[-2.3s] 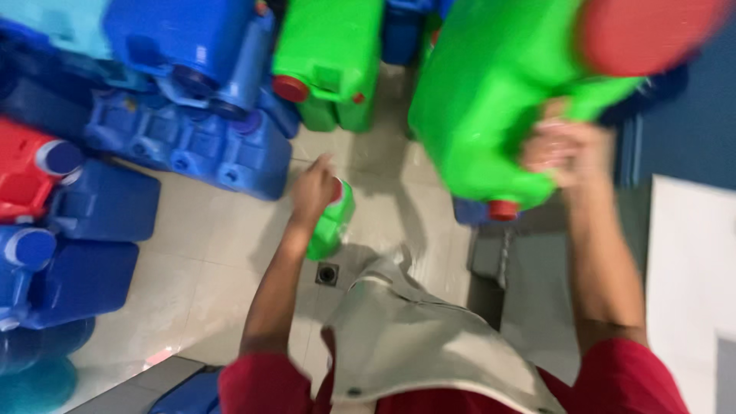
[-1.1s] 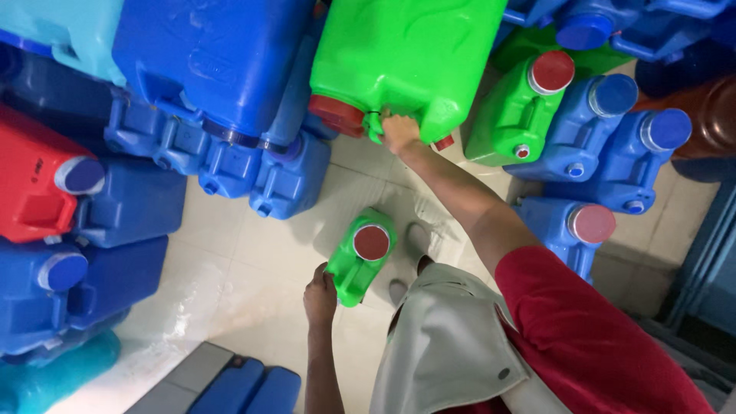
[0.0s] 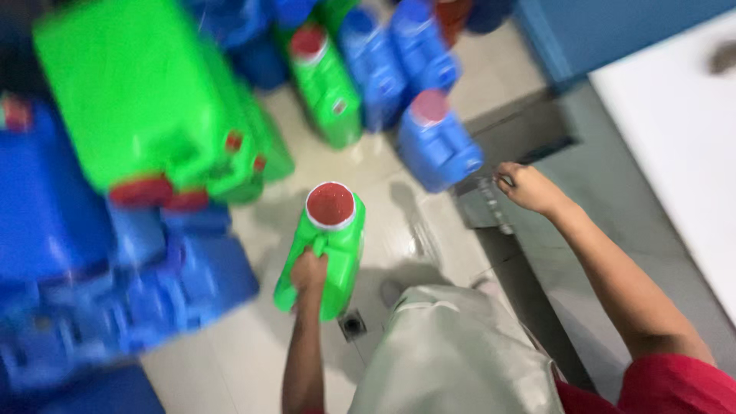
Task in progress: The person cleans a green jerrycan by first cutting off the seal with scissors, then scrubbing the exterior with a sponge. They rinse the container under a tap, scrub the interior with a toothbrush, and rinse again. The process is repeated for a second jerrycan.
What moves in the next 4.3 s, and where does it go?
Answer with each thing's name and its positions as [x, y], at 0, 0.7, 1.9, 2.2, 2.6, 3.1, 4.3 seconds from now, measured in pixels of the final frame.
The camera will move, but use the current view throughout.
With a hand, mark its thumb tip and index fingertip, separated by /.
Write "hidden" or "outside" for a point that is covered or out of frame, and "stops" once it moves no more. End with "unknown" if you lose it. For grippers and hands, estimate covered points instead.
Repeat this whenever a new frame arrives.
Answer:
green jerrycan: [323, 253] outside outside outside outside outside outside
large red lid: [330, 205] outside outside stops
left hand: [324, 250]/[311, 249] outside outside outside outside outside outside
right hand: [496, 177]/[493, 168] outside outside outside outside outside outside

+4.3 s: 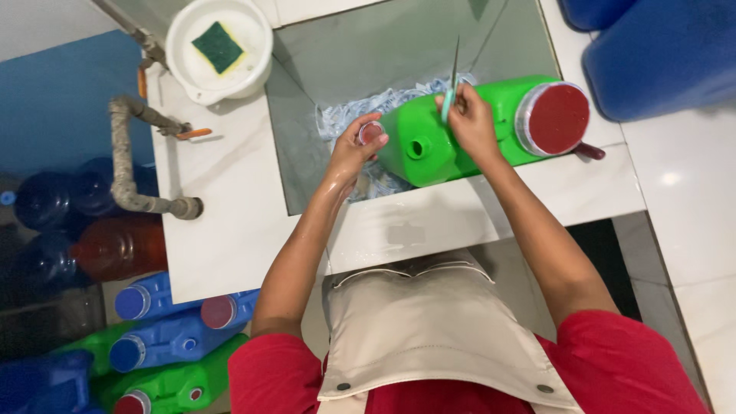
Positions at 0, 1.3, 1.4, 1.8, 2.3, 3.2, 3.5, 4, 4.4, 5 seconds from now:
green jerrycan: [474, 130] [364, 141] [364, 141] [364, 141] [364, 141] [355, 146] [349, 146] [338, 165] [352, 156] [372, 169]
teal-handled scissors: [451, 90] [284, 157] [260, 160] [245, 160] [321, 74] [441, 98] [391, 129] [318, 50] [415, 98] [387, 80]
small red cap: [370, 135] [303, 156] [302, 156] [297, 145] [302, 146] [243, 169] stops
large red lid: [555, 118] [555, 118] [555, 118] [555, 118] [555, 118] [433, 143] [395, 150] [399, 164] [385, 160] [356, 141]
white plastic lid seal: [522, 120] [522, 120] [522, 120] [522, 120] [522, 120] [422, 108] [392, 117] [412, 161] [400, 131] [326, 114]
left hand: [384, 139]/[376, 120] [307, 164]/[295, 149] [311, 164]/[302, 148] [303, 155]/[296, 140] [313, 153]/[303, 141] [389, 119]/[392, 107] [373, 129]/[377, 119] [402, 178]/[384, 132] [370, 148]/[346, 140] [344, 134]/[327, 123]
right hand: [434, 106]/[443, 110] [322, 169]/[329, 151] [316, 168]/[311, 145] [312, 154]/[307, 138] [342, 93]/[347, 83] [442, 113]/[450, 106] [392, 141]/[404, 121] [328, 54]/[323, 66] [414, 120]/[410, 102] [390, 116]/[389, 120]

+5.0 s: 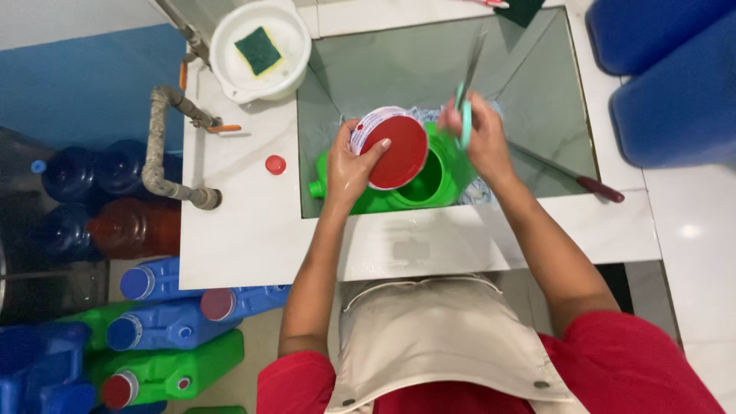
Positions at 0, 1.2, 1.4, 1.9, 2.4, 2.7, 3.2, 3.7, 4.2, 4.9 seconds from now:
green jerrycan: [397, 182] [397, 182] [397, 182] [397, 182] [397, 182] [397, 182] [397, 182] [397, 182] [397, 182] [403, 138]
teal-handled scissors: [467, 98] [394, 112] [424, 18] [390, 36] [372, 11] stops
large red lid: [392, 148] [401, 133] [401, 103] [288, 100] [311, 110] [311, 116] [351, 76] [323, 76] [250, 137] [240, 150]
white plastic lid seal: [370, 120] [383, 106] [414, 60] [419, 99] hidden hidden hidden hidden hidden hidden
yellow and green sponge: [259, 51] [259, 51] [259, 51] [259, 51] [259, 51] [248, 59] [283, 62] [324, 36] [228, 46] [390, 80]
left hand: [388, 142]/[371, 129] [393, 124]/[379, 105] [386, 128]/[370, 112] [294, 128]/[279, 114] [307, 117]/[315, 110] [308, 110]/[321, 102] [307, 81]/[334, 68] [304, 75]/[333, 66] [286, 150]/[279, 136] [391, 143]/[374, 133]
right hand: [437, 128]/[433, 132] [412, 115]/[409, 99] [430, 50]/[432, 34] [405, 48]/[413, 32] [284, 20]/[295, 11] [259, 70]/[277, 48] [311, 84]/[308, 66] [329, 61]/[337, 57] [255, 64]/[254, 44] [413, 96]/[416, 84]

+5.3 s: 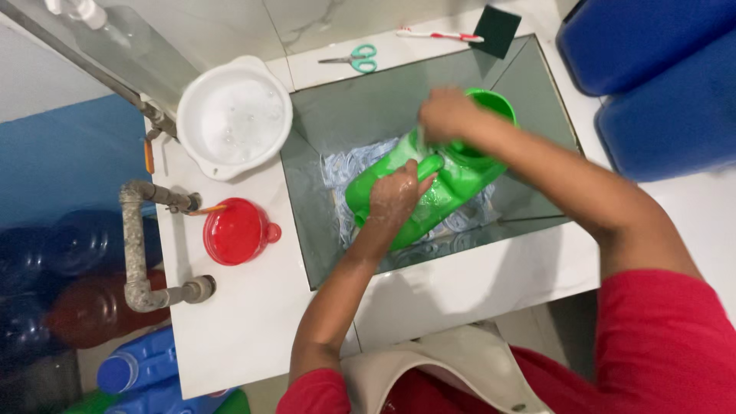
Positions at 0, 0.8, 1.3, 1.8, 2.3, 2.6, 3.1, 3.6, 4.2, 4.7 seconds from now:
green jerrycan: [428, 178] [416, 141] [378, 194] [377, 197] [380, 188] [392, 182] [434, 167] [418, 172] [405, 195] [383, 193]
yellow and green sponge: hidden hidden [390, 146] [381, 124] [410, 108] [393, 139] [426, 121] [413, 107] [415, 120] [361, 144]
left hand: [436, 181]/[410, 178] [400, 145]/[378, 141] [330, 192]/[316, 196] [326, 195]/[315, 202] [324, 190]/[316, 200] [344, 181]/[343, 194] [417, 139]/[408, 131] [415, 146]/[400, 129] [413, 182]/[399, 161] [333, 158]/[327, 156]
right hand: [437, 137]/[441, 123] [393, 188]/[389, 179] [399, 165]/[393, 155] [395, 148]/[394, 135] [403, 125]/[404, 115] [401, 164]/[401, 139] [452, 129]/[440, 127] [428, 113]/[435, 95] [433, 104]/[421, 105] [379, 164]/[381, 166]

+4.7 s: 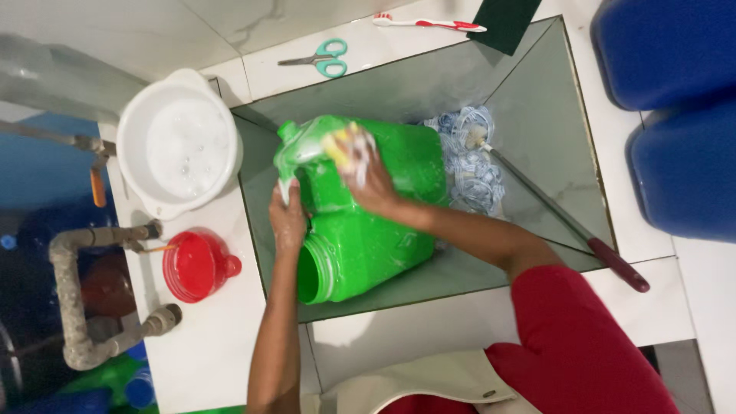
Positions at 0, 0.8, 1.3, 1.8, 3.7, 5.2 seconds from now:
green jerrycan: [362, 207] [385, 202] [409, 210] [406, 212] [372, 194] [394, 172]
yellow and green sponge: [343, 146] [375, 190] [452, 118] [415, 81] [214, 141] [214, 141]
left hand: [294, 183]/[292, 176] [359, 173]/[334, 148] [389, 217]/[360, 203] [380, 224]/[362, 210] [373, 184]/[356, 175] [394, 133]/[377, 103]
right hand: [360, 172]/[365, 171] [380, 220]/[372, 205] [460, 138]/[455, 115] [428, 101]/[443, 66] [329, 81]/[333, 80] [342, 74]/[338, 85]

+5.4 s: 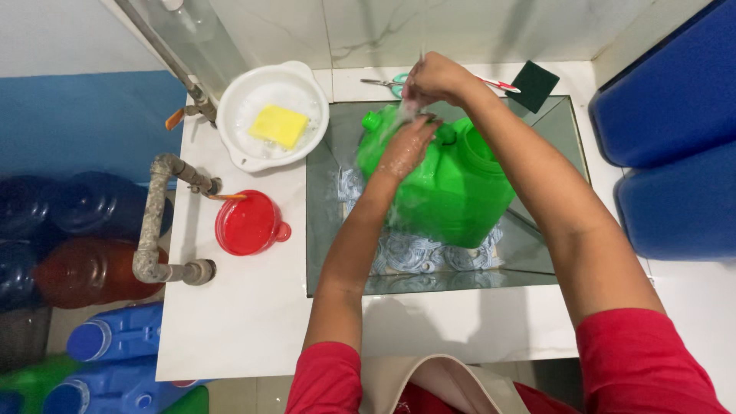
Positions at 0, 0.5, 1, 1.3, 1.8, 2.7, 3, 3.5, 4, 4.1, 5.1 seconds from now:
green jerrycan: [439, 175] [434, 174] [416, 191] [417, 210] [410, 216] [274, 206] [271, 209] [290, 220] [277, 205] [277, 213] [355, 222]
teal-handled scissors: [391, 84] [391, 84] [391, 84] [394, 79] [385, 146] [542, 171] [536, 177] [506, 208] [531, 196] [531, 197] [457, 146]
left hand: [428, 140]/[440, 121] [428, 138]/[423, 116] [384, 187]/[365, 180] [389, 225]/[375, 210] [381, 235]/[374, 222] [183, 202]/[169, 212] [181, 200]/[169, 210] [175, 193]/[167, 202] [175, 198]/[168, 206] [177, 200]/[170, 208] [245, 237]/[230, 241]
right hand: [411, 85]/[407, 94] [416, 84]/[408, 91] [418, 77]/[414, 90] [407, 86]/[408, 84] [396, 148]/[399, 144] [564, 195]/[562, 167] [572, 182]/[567, 173] [539, 219]/[546, 207] [556, 220]/[568, 200] [555, 218]/[565, 197] [466, 165]/[472, 155]

